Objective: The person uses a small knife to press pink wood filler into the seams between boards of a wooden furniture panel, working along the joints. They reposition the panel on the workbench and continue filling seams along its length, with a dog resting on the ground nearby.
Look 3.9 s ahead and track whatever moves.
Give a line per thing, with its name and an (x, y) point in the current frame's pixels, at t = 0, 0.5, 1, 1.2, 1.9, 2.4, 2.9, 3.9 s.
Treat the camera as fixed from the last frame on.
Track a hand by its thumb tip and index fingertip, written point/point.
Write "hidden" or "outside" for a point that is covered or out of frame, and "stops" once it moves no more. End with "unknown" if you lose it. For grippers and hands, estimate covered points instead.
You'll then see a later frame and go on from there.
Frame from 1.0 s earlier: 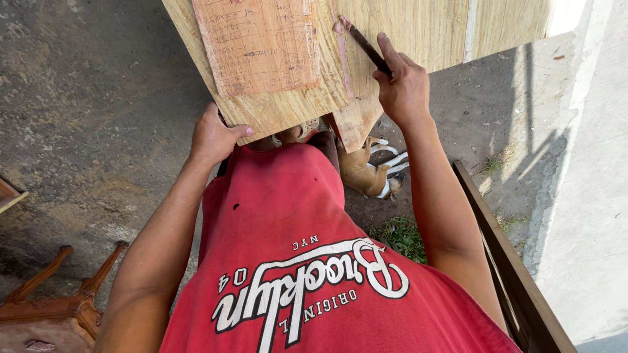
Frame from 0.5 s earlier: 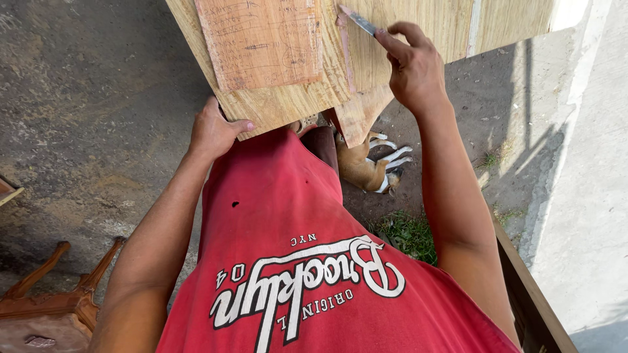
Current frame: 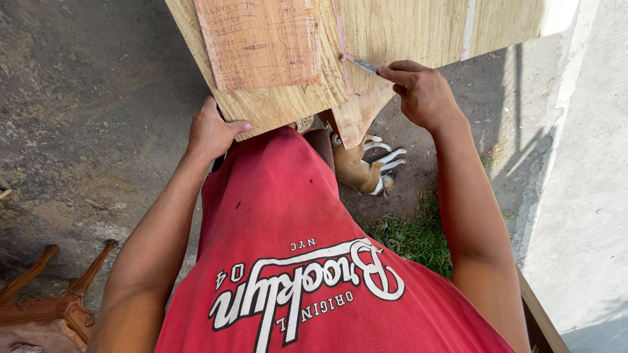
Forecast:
small knife: (370, 68) (355, 36) (358, 43) (375, 49) (353, 9) (361, 15) outside (356, 12)
right hand: (396, 83)/(380, 70) (380, 64)/(360, 43) (382, 63)/(368, 47) (395, 63)/(383, 48) (380, 30)/(362, 12) (385, 35)/(375, 18) (382, 22)/(366, 6) (378, 36)/(364, 16)

